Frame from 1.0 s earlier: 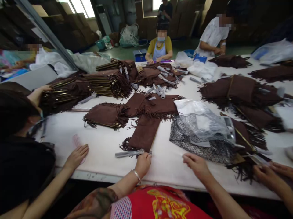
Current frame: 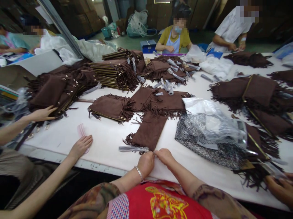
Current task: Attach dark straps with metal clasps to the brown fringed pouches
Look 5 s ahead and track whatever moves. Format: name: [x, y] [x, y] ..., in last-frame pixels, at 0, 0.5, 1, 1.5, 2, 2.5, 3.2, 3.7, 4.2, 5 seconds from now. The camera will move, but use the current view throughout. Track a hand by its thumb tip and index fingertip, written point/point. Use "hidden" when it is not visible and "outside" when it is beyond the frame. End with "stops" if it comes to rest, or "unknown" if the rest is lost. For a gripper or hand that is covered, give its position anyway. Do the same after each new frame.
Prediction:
left hand: [154, 155]/[155, 159] [155, 155]/[156, 161] [156, 155]/[155, 159] [156, 154]/[156, 158] [155, 154]/[155, 156] [158, 149]/[158, 155] [158, 153]/[157, 156] [160, 155]/[161, 157] [167, 161]/[168, 159] [161, 159]/[163, 159]
right hand: [156, 151]/[158, 158] [159, 157]/[159, 158] [158, 155]/[157, 156] [156, 154]/[156, 157] [155, 151]/[155, 153] [160, 147]/[159, 154] [161, 152]/[160, 155] [162, 151]/[161, 156] [164, 152]/[164, 157] [165, 149]/[161, 155]

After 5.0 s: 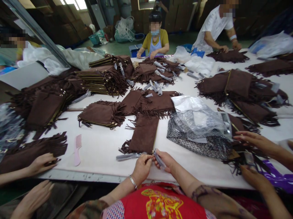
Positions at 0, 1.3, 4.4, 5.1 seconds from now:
brown fringed pouch with wrapped strap: [144, 133] [145, 133] [156, 103] [156, 103]
brown fringed pouch: [131, 102] [131, 102] [135, 125] [138, 134]
left hand: [152, 159]/[154, 159] [136, 146]/[139, 144] [128, 115]/[128, 117] [130, 157]/[134, 152]
right hand: [156, 149]/[153, 156] [158, 147]/[156, 155] [194, 163]/[193, 158] [161, 129]/[161, 124]

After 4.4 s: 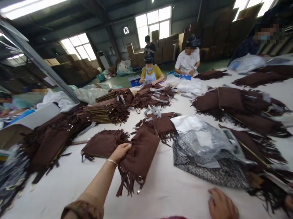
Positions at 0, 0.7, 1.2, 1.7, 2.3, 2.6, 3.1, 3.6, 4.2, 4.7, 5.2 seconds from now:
brown fringed pouch: [139, 155] [143, 164] [138, 169] [134, 175] [140, 169] [142, 163] stops
dark strap with metal clasp: hidden hidden [159, 177] [166, 179] [175, 211] [190, 209] outside outside outside [187, 212] [182, 206]
left hand: [131, 145]/[131, 147] [136, 197]/[141, 190] [125, 187]/[126, 181] [144, 193]/[148, 187] [152, 175]/[155, 174] [150, 178]/[154, 176] [165, 187]/[169, 184] [171, 179]/[172, 179] [164, 209]/[167, 209] [168, 200]/[161, 194] [166, 201]/[166, 205]
right hand: [214, 199]/[211, 192] [166, 155]/[166, 149] [161, 183]/[162, 189] [172, 174]/[167, 169] [175, 207]/[171, 210] [189, 212]/[186, 215] [186, 216]/outside outside outside outside [165, 193]/[163, 200]

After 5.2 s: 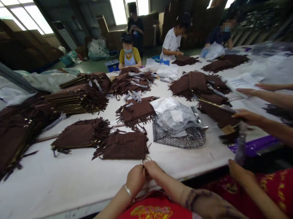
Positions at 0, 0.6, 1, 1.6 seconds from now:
dark strap with metal clasp: [157, 168] [152, 164] [159, 170] [162, 173]
left hand: [144, 168]/[145, 172] [144, 160]/[142, 167] [144, 160]/[143, 168] unknown
right hand: [144, 163]/[143, 168] [142, 169]/[144, 171] [146, 171]/[146, 177] [144, 170]/[144, 170]

